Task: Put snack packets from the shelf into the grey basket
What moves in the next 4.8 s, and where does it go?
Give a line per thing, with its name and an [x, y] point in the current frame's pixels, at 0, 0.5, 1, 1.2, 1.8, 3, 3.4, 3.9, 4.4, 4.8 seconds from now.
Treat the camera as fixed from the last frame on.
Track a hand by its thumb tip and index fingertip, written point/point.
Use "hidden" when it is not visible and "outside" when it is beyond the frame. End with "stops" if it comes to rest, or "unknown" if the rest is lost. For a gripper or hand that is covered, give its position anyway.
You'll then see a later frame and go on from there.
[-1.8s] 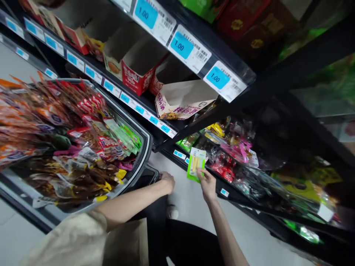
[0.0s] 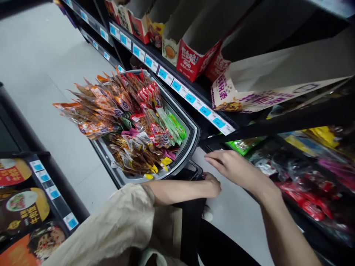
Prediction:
green and white snack packet: [176, 126] [173, 122] [247, 188] [289, 188] [261, 181] [271, 186] [271, 187] [276, 189] [276, 180] [253, 155]
right hand: [207, 157]/[204, 160] [179, 133]/[176, 133] [253, 195]/[253, 195] [282, 200]/[284, 201] [256, 189]/[257, 186] [260, 193]/[260, 189] [259, 193]/[260, 189] [264, 197]/[266, 195] [303, 208]/[275, 195] [285, 199]/[264, 190]

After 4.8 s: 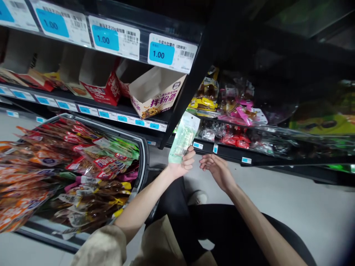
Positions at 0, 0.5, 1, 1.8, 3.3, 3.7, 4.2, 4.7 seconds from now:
green and white snack packet: [184, 138] [185, 138] [201, 145] [200, 150] hidden hidden hidden hidden
green and white snack packet: hidden hidden hidden hidden [127, 147] [127, 147] [124, 147] [211, 173]
left hand: [189, 149]/[188, 152] [189, 149]/[187, 153] [192, 149]/[192, 154] [186, 174]/[188, 173] [185, 182]/[188, 178] [186, 182]/[191, 179] unknown
right hand: [211, 155]/[203, 157] [208, 156]/[201, 158] [210, 153]/[205, 156] [199, 159]/[199, 159] unknown

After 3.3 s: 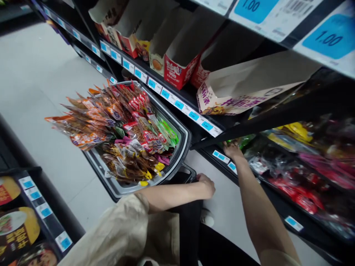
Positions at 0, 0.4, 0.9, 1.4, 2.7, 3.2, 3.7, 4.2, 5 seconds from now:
green and white snack packet: [168, 132] [168, 132] [166, 130] [256, 210] [246, 186] [244, 186] [260, 188] [242, 175] [247, 187]

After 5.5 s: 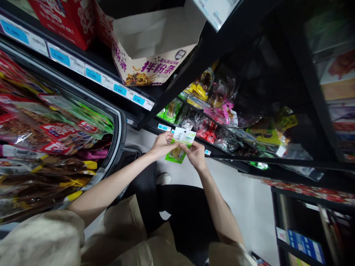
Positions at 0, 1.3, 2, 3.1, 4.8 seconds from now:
green and white snack packet: [180, 146] [181, 137] [171, 137] [179, 137] hidden
left hand: [180, 145]/[175, 139] [181, 139]/[173, 129] [165, 120]/[183, 124] [184, 141]/[176, 127] [158, 164]/[162, 162]
right hand: [178, 147]/[181, 143] [183, 142]/[186, 141] [169, 156]/[163, 147] [172, 146]/[172, 143] [149, 142]/[150, 139]

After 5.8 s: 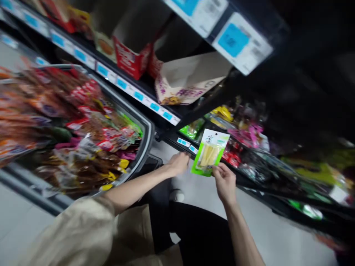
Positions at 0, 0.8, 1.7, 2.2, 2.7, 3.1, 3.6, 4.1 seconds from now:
green and white snack packet: [210, 153] [204, 156] [208, 148] [207, 147] [206, 146] [206, 146] [213, 157] [198, 154]
left hand: [190, 162]/[193, 161] [199, 164]/[199, 155] [207, 159]/[207, 154] [203, 151]/[201, 150] [202, 150]/[201, 150] [202, 148]/[202, 149] [205, 163]/[210, 161] [195, 158]/[195, 151]
right hand: [210, 164]/[210, 165] [202, 165]/[202, 160] [204, 162]/[203, 156] [190, 168]/[191, 156] [191, 168]/[191, 155] [192, 167]/[192, 155] [210, 159]/[214, 156] [199, 156]/[202, 151]

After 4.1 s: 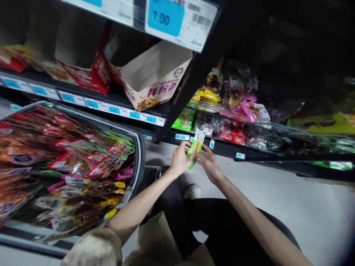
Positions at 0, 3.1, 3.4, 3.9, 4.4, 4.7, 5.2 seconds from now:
green and white snack packet: hidden [191, 151] [196, 142] stops
left hand: [193, 155]/[191, 146] [192, 164]/[191, 163] [190, 151]/[193, 142] [197, 149]/[195, 146] [196, 148]/[194, 145] [195, 149]/[193, 144] [194, 150]/[189, 142]
right hand: [196, 151]/[199, 144] [200, 155]/[210, 159] [201, 151]/[211, 155] [196, 153]/[209, 146] [195, 152]/[208, 144] [195, 151]/[207, 145] [194, 151]/[202, 146]

